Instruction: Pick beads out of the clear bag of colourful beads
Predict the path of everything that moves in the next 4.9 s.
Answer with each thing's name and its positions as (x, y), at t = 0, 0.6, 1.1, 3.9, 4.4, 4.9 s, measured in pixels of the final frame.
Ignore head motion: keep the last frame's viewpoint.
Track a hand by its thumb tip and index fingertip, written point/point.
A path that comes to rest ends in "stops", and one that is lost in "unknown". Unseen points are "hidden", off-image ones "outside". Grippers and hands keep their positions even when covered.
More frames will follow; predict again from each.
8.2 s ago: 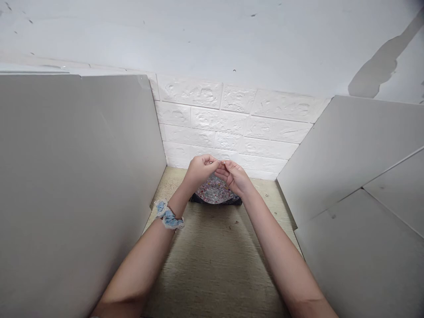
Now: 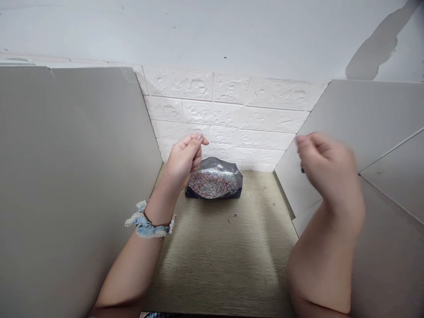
thin clear beading thread with small beads: (209, 141) (204, 150) (187, 140) (221, 181) (215, 186) (213, 201)
left hand: (204, 136)/(206, 147) (205, 133)/(208, 145) (178, 120)/(187, 135) (218, 163)/(219, 165) (197, 146)/(200, 149) (195, 146)/(195, 159)
right hand: (299, 139)/(305, 160) (211, 193)/(213, 189) (233, 175)/(235, 179) unknown

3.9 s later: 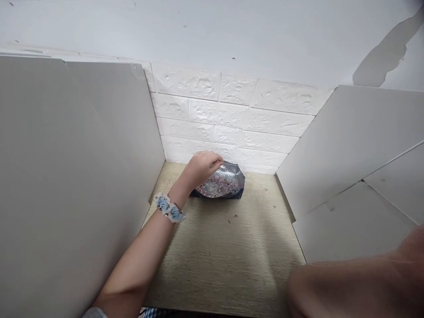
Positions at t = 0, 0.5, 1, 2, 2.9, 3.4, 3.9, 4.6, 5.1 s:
thin clear beading thread with small beads: (224, 181) (217, 186) (217, 200) (191, 167) (176, 191) (234, 235) (243, 187) (226, 225) (230, 225)
left hand: (222, 163)/(222, 165) (202, 145)/(204, 149) (199, 145)/(199, 158) (182, 120)/(203, 135) (56, 113)/(154, 123) (193, 156)/(200, 165) (239, 177)/(242, 163) (200, 193)/(209, 188) (215, 189)/(214, 193)

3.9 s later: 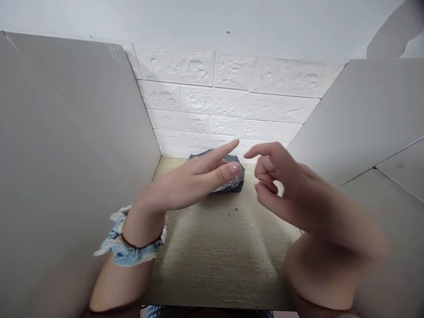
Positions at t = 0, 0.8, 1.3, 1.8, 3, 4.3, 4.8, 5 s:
thin clear beading thread with small beads: (242, 181) (226, 220) (230, 219) (219, 197) (206, 181) (207, 179) stops
left hand: (237, 171)/(240, 154) (197, 189)/(206, 183) (213, 183)/(212, 187) (197, 174)/(195, 176) (207, 193)/(195, 195) unknown

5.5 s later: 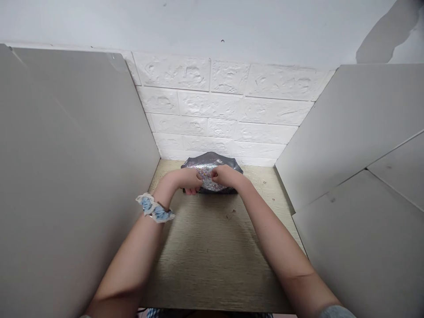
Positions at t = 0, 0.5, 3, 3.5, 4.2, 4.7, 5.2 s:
thin clear beading thread with small beads: (208, 178) (207, 168) (192, 194) (190, 200) (214, 196) (205, 184) (205, 180)
left hand: (199, 187)/(197, 192) (193, 155)/(196, 163) (139, 149)/(131, 174) (153, 171)/(144, 178) (230, 190)/(221, 194) (171, 175)/(163, 184) unknown
right hand: (216, 180)/(215, 182) (225, 166)/(223, 169) (209, 204)/(209, 204) (208, 199)/(213, 198) (218, 164)/(208, 139) (252, 171)/(249, 177) (279, 162)/(278, 170)

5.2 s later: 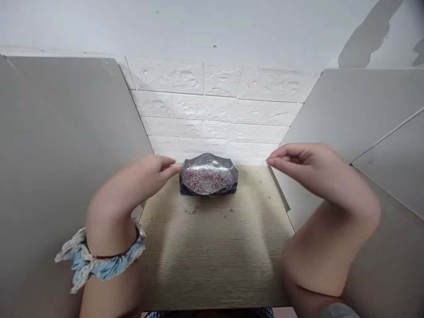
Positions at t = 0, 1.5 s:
thin clear beading thread with small beads: (202, 181) (189, 200)

